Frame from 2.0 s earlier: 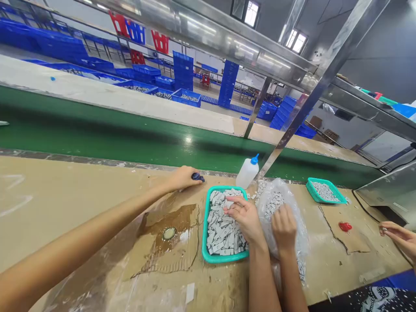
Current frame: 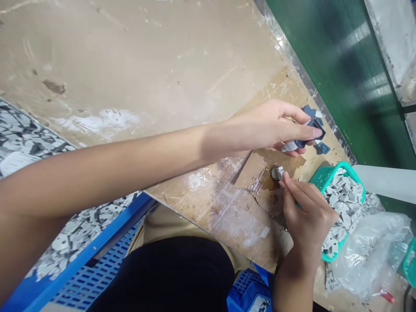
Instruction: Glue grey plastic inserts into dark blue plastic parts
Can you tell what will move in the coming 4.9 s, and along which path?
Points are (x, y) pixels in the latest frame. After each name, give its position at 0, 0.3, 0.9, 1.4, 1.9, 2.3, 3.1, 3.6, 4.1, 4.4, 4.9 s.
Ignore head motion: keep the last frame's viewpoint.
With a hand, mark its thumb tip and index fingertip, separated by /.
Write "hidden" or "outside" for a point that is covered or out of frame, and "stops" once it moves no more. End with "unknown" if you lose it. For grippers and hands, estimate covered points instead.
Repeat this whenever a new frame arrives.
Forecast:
dark blue plastic part: (311, 130) (309, 133) (305, 141) (308, 154) (308, 182) (316, 169) (309, 170) (311, 176) (310, 167) (318, 166) (315, 187)
small grey plastic insert: (280, 173) (279, 173) (288, 175) (321, 181) (333, 192) (341, 192) (347, 193) (344, 195) (348, 195) (349, 195) (349, 199)
left hand: (324, 135)/(323, 144) (319, 139)/(319, 139) (309, 137)/(320, 136) (315, 168)/(314, 145) (312, 193)/(309, 178) (328, 187)/(307, 168) (327, 161)/(309, 167) (321, 186)/(312, 172) (328, 166)/(322, 161) (336, 172)/(332, 168) (322, 196)/(316, 186)
right hand: (287, 185)/(279, 176) (285, 185)/(277, 176) (293, 188)/(289, 175) (321, 195)/(332, 185) (329, 202)/(356, 201) (338, 204)/(366, 203) (341, 204)/(370, 203) (338, 207)/(369, 205) (343, 207)/(374, 205) (343, 207)/(374, 205) (344, 210)/(375, 210)

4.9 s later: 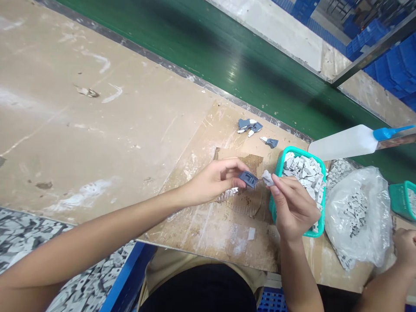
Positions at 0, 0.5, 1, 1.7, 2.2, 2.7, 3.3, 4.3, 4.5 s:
dark blue plastic part: (248, 179) (249, 184) (246, 181) (231, 148) (239, 118) (218, 139) (202, 125) (223, 154) (224, 154)
dark blue plastic part: (244, 123) (244, 123) (244, 123) (244, 123) (244, 123) hidden hidden (235, 154) (237, 155)
small grey plastic insert: (268, 179) (265, 180) (267, 178) (266, 173) (269, 175) (279, 171) stops
left hand: (252, 184)/(251, 178) (247, 188)/(252, 184) (239, 180)/(249, 181) (232, 151)/(234, 150) (253, 128)/(244, 119) (220, 140)/(229, 143) (213, 132)/(205, 125) (243, 160)/(243, 151) (244, 160)/(244, 151)
right hand: (275, 187)/(276, 180) (273, 188)/(274, 181) (274, 188)/(276, 179) (272, 185)/(272, 174) (277, 184)/(273, 174) (284, 182)/(281, 172) stops

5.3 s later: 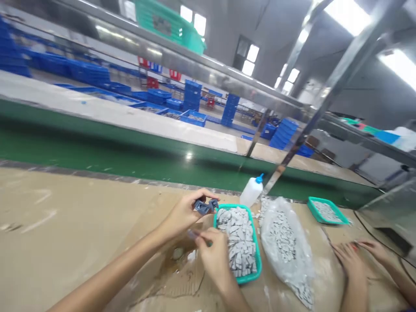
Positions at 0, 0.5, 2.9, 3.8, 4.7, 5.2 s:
dark blue plastic part: (202, 207) (260, 206) (270, 230) (282, 258) (285, 284) (279, 287)
dark blue plastic part: (213, 205) (264, 209) (273, 236) (284, 266) hidden hidden
left hand: (215, 210)/(217, 201) (267, 215)/(270, 208) (279, 247)/(277, 237) (287, 274)/(288, 267) (282, 289)/(290, 289) (281, 291)/(284, 290)

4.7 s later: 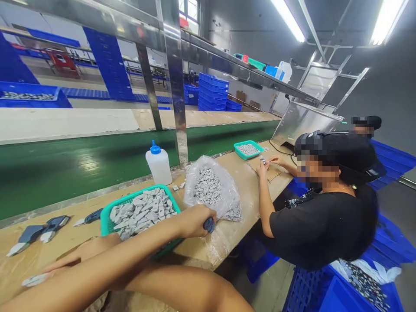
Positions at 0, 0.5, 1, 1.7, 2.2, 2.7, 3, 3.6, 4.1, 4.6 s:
dark blue plastic part: (209, 224) (205, 230) (200, 236) stops
dark blue plastic part: (30, 235) (30, 235) (30, 235) outside outside outside outside outside outside outside
small grey plastic insert: hidden (28, 286) (29, 286) (30, 287) (24, 278) outside outside hidden hidden hidden
left hand: (203, 231)/(213, 225) (208, 231)/(211, 228) (64, 224)/(79, 217) outside outside/(8, 298) outside outside outside outside outside

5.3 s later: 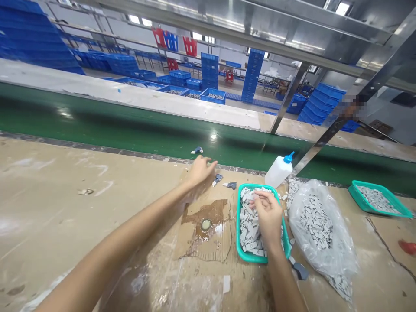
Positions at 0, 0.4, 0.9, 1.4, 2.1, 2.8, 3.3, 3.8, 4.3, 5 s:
dark blue plastic part: (218, 179) (220, 181) (203, 199) (194, 189) (198, 193) (198, 195) (199, 195) (210, 216) (210, 217) (214, 217)
small grey plastic insert: hidden (257, 190) (239, 201) (210, 217) (201, 225) (202, 226) (209, 214) (211, 214) (209, 214) (214, 214)
left hand: (216, 163)/(212, 163) (223, 185)/(223, 178) (210, 202)/(204, 197) (195, 190)/(201, 179) (197, 197)/(202, 189) (199, 201)/(205, 192) (202, 202)/(204, 195) (210, 226)/(213, 215) (210, 225)/(213, 216) (215, 227)/(218, 212)
right hand: (256, 194)/(255, 193) (260, 193)/(261, 189) (239, 206)/(240, 198) (211, 222)/(211, 216) (209, 229)/(202, 224) (208, 230)/(203, 226) (214, 220)/(210, 213) (222, 217)/(209, 211) (223, 218)/(208, 213) (227, 219)/(213, 212)

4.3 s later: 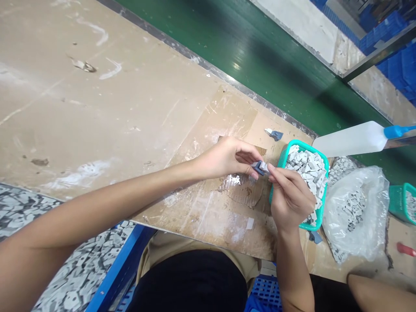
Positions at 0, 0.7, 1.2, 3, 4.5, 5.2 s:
dark blue plastic part: (315, 237) (315, 237) (315, 237) (315, 237) (338, 274) (337, 273)
left hand: (261, 179)/(264, 168) (263, 181)/(268, 166) (264, 182)/(269, 165) (287, 87)/(280, 83) (340, 280)/(335, 266) (334, 272)/(333, 262)
right hand: (277, 177)/(272, 168) (280, 179)/(274, 167) (283, 182)/(281, 170) (320, 252)/(323, 250) (333, 275)/(337, 270) (332, 273)/(334, 265)

